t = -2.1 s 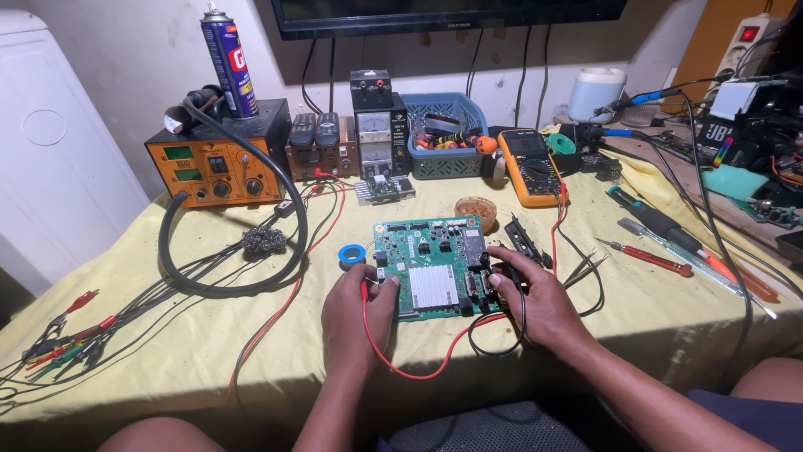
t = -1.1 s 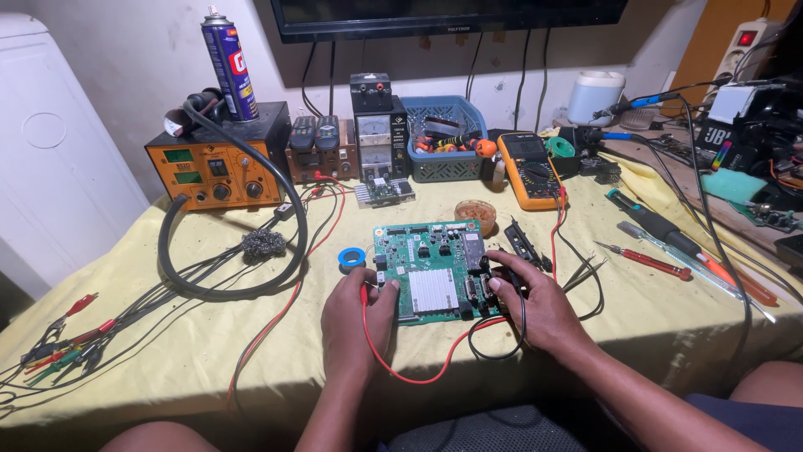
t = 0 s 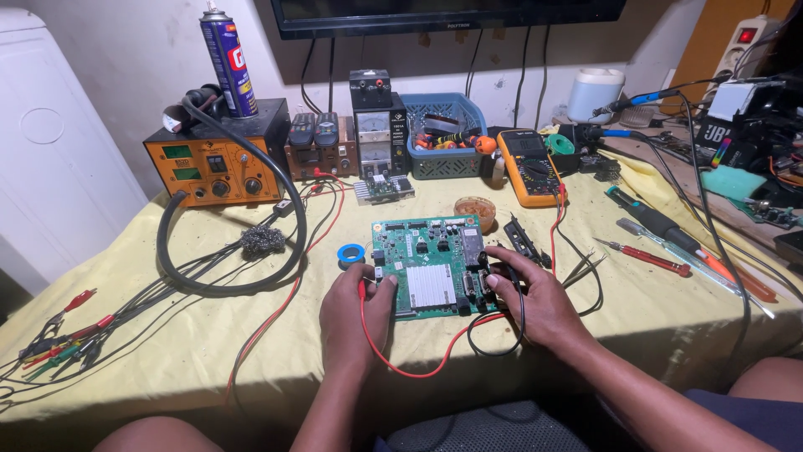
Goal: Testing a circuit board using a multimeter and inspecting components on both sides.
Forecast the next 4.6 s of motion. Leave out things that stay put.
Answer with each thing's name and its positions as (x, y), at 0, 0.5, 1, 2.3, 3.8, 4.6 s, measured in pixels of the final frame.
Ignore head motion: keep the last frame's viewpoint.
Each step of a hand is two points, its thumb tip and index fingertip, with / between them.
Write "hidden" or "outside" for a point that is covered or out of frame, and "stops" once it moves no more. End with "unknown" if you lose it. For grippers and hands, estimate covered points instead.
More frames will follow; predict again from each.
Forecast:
black multimeter probe: (512, 276) (510, 277) (510, 277) (534, 272) (518, 307) (512, 321)
right hand: (488, 278)/(484, 249) (489, 278)/(484, 250) (489, 279)/(484, 250) (536, 264)/(516, 261) (500, 303)/(490, 286) (494, 318)/(486, 295)

